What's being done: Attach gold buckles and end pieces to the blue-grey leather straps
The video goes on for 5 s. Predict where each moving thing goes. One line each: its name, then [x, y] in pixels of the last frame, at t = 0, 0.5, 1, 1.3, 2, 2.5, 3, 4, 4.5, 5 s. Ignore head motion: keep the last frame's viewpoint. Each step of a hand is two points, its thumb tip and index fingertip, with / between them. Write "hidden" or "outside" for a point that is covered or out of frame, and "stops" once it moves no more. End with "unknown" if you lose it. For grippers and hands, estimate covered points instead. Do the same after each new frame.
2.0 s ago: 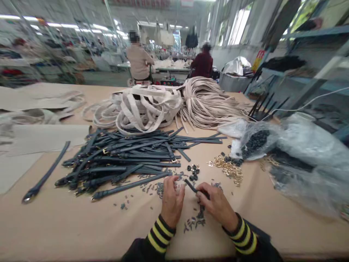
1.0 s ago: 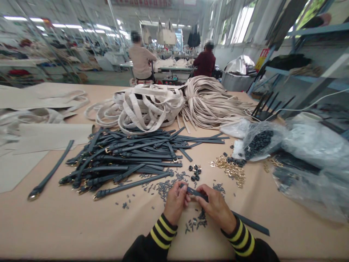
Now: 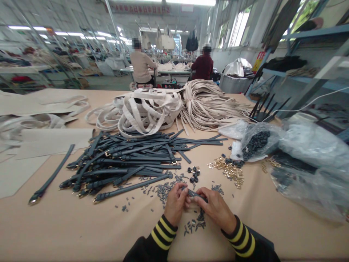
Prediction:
blue-grey leather strap: [221, 209] [225, 205] [223, 203] [229, 203] [224, 207] [219, 210] [223, 211] [221, 213] [232, 207] [235, 199]
dark leather keeper loop: hidden [191, 180] [192, 177] [189, 178] [196, 178] [196, 185] [200, 191] [204, 190] [206, 190] hidden
left hand: [189, 188]/[187, 187] [189, 183]/[192, 182] [192, 182]/[192, 183] [190, 180]/[191, 181] [192, 178]/[188, 180] [195, 181]/[192, 185] [198, 187]/[197, 189] [200, 193]/[198, 199] [198, 178]/[196, 183] [198, 169]/[199, 170]
right hand: [197, 198]/[197, 200] [208, 193]/[209, 198] [207, 188]/[209, 197] [211, 184]/[212, 193] [207, 191]/[209, 201] [202, 192]/[204, 201] [203, 194]/[205, 202] [198, 198]/[197, 201] [208, 191]/[208, 196] [214, 178]/[214, 183]

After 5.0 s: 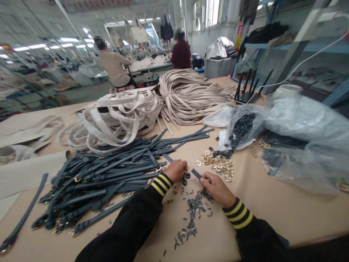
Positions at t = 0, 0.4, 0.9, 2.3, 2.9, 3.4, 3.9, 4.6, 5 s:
blue-grey leather strap: [224, 198] [221, 192] [209, 196] [200, 199] [212, 203] [199, 198] [196, 210] [212, 217] [214, 218]
gold buckle: hidden [194, 175] [184, 179] [179, 195] [185, 192] [182, 197] [180, 203] [184, 207] [183, 206]
left hand: [184, 171]/[185, 172] [195, 174]/[196, 178] [182, 182]/[186, 182] [179, 190]/[182, 194] [184, 195]/[185, 190] [187, 197]/[189, 198] [178, 200]/[182, 199] [184, 203]/[181, 202] [180, 203]/[183, 204]
right hand: [200, 179]/[201, 184] [199, 175]/[199, 178] [186, 182]/[184, 185] [180, 193]/[184, 195] [190, 193]/[190, 197] [193, 199]/[193, 195] unknown

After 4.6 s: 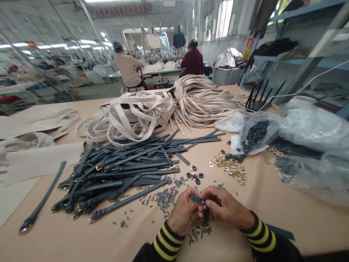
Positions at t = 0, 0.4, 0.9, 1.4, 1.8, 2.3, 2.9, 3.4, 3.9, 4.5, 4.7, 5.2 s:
blue-grey leather strap: [232, 214] [233, 215] [230, 214] [230, 214] [228, 213] [228, 213] [232, 215] [231, 213] [230, 204] [223, 195] [220, 194] [218, 189]
gold buckle: [203, 202] [201, 201] [200, 200] [200, 200] [200, 199] [200, 199] [201, 205] [198, 208] [192, 197] [189, 195] stops
dark leather keeper loop: hidden hidden hidden hidden hidden hidden [197, 181] [197, 181] [197, 181] [195, 179] [201, 181] [199, 195]
left hand: [204, 198]/[198, 197] [199, 197]/[200, 200] [195, 193]/[195, 199] [199, 198]/[195, 198] [201, 199]/[197, 198] [199, 198]/[198, 198] [202, 211]/[199, 205] [201, 207]/[196, 209] [199, 196]/[196, 200] [196, 193]/[194, 200] [194, 192]/[193, 199] [193, 192]/[192, 198]
right hand: [206, 203]/[201, 202] [204, 203]/[204, 203] [202, 198]/[203, 199] [203, 203]/[202, 199] [203, 200]/[203, 198] [202, 200]/[204, 199] [204, 209]/[205, 210] [211, 213]/[211, 214] [204, 201]/[205, 204] [198, 180]/[199, 180] [203, 182]/[203, 185] [200, 196]/[202, 195]

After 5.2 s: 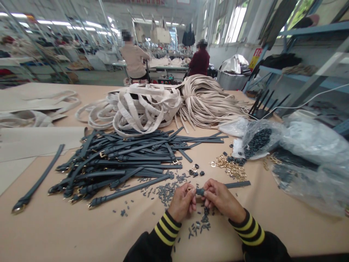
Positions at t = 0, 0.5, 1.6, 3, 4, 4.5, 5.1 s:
blue-grey leather strap: [221, 187] [224, 190] [221, 186] [216, 202] [135, 145] [122, 143] [122, 143]
gold buckle: [190, 189] [191, 191] [191, 192] [194, 195] hidden hidden hidden
dark leather keeper loop: [202, 191] [201, 194] hidden [202, 199] hidden hidden hidden
left hand: [196, 188]/[194, 194] [198, 189]/[195, 196] [198, 191]/[199, 195] [198, 193]/[199, 200] [130, 144]/[130, 145] [167, 162]/[169, 159] [168, 163]/[171, 160]
right hand: [203, 192]/[204, 192] [201, 191]/[200, 195] [199, 194]/[198, 198] [205, 200]/[211, 208] [209, 167]/[210, 171] [190, 153]/[191, 152] [188, 142]/[188, 137]

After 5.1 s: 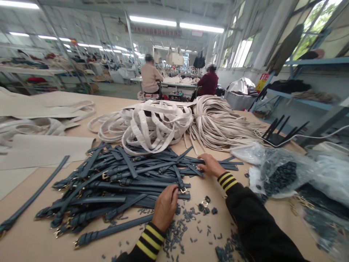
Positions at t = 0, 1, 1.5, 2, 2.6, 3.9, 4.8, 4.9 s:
bunch of plain blue-grey straps: [210, 163] [249, 208] [245, 215] [244, 214] [248, 220] stops
left hand: [176, 191]/[179, 188] [178, 190]/[179, 187] [189, 204]/[191, 198] [213, 234]/[213, 225] [204, 230]/[202, 243] [208, 247]/[210, 249] [210, 253]/[216, 257] [210, 256]/[215, 261]
right hand: [199, 166]/[198, 160] [251, 207]/[251, 211] [249, 200]/[247, 202] [242, 208]/[239, 209] [219, 249]/[217, 250] [216, 254]/[215, 254] [217, 252]/[216, 252] [218, 252]/[217, 252]

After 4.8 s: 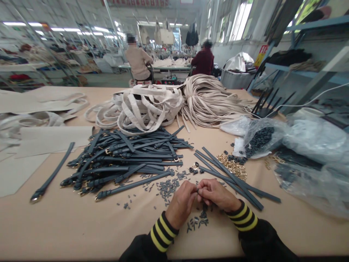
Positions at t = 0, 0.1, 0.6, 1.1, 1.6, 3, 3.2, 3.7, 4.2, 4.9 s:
blue-grey leather strap: [221, 205] [221, 205] [219, 202] [227, 196] [224, 198] [233, 196] [233, 197] [220, 198] [219, 199] [233, 210]
dark leather keeper loop: hidden hidden hidden hidden hidden [196, 171] [198, 178] [197, 184] [196, 185] [192, 192]
left hand: [194, 194]/[198, 195] [194, 195]/[197, 198] [190, 182]/[190, 186] [188, 185]/[188, 185] [187, 185]/[184, 185] [196, 172]/[198, 173] [201, 175]/[198, 176] [201, 183]/[199, 184] [200, 188]/[200, 187] [195, 189]/[194, 190]
right hand: [198, 192]/[199, 193] [199, 192]/[199, 193] [201, 189]/[200, 193] [206, 193]/[201, 189] [206, 196]/[202, 190] [211, 180]/[211, 184] [211, 180]/[208, 181] [201, 186]/[201, 187] [199, 190]/[199, 189] [203, 193]/[206, 202]

